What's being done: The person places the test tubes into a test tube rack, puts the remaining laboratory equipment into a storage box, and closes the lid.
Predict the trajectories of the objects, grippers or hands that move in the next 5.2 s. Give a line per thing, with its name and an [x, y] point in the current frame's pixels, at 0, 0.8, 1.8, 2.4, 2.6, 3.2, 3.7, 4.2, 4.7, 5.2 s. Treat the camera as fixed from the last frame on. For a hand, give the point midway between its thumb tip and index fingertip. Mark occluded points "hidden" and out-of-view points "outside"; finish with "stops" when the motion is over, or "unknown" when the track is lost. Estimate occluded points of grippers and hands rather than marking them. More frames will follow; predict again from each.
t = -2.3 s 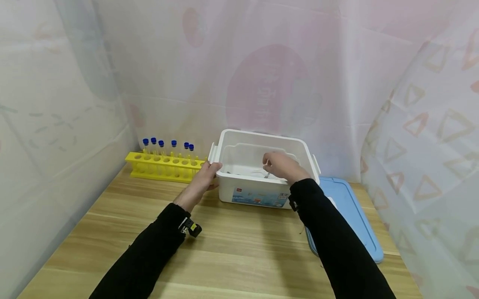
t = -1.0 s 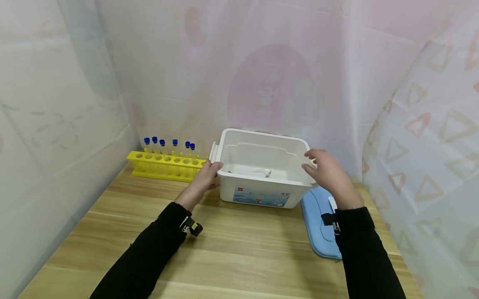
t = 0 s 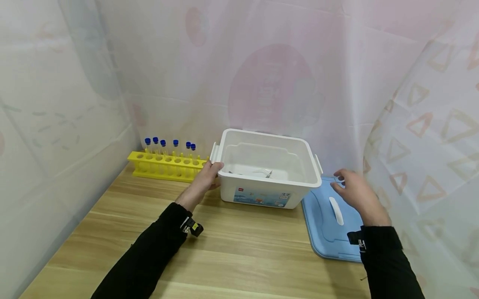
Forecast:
blue storage box lid with white handle: [341, 217] [341, 217] [341, 217] [346, 210] [347, 208] [356, 194] [365, 180] [363, 165] [352, 155] [344, 139]
right hand: [326, 180] [323, 198] [330, 211] unknown

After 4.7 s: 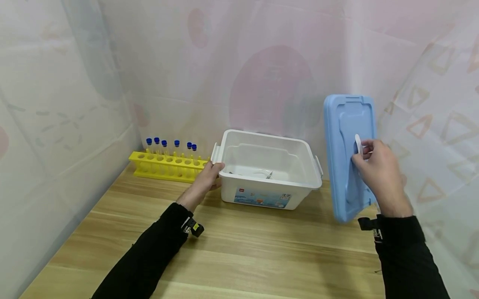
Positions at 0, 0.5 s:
blue storage box lid with white handle: [352, 156] [344, 140]
right hand: [353, 150] [348, 137]

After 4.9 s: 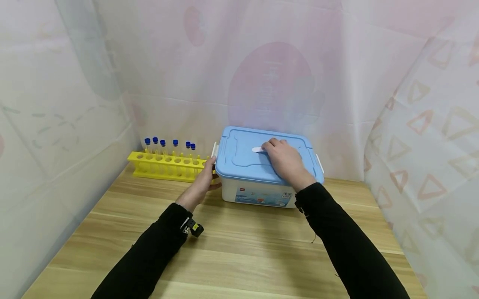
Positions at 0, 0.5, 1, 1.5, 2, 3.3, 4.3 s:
right hand: [259, 149] [259, 150] [276, 146] [302, 148] [314, 157] [311, 165] [309, 165]

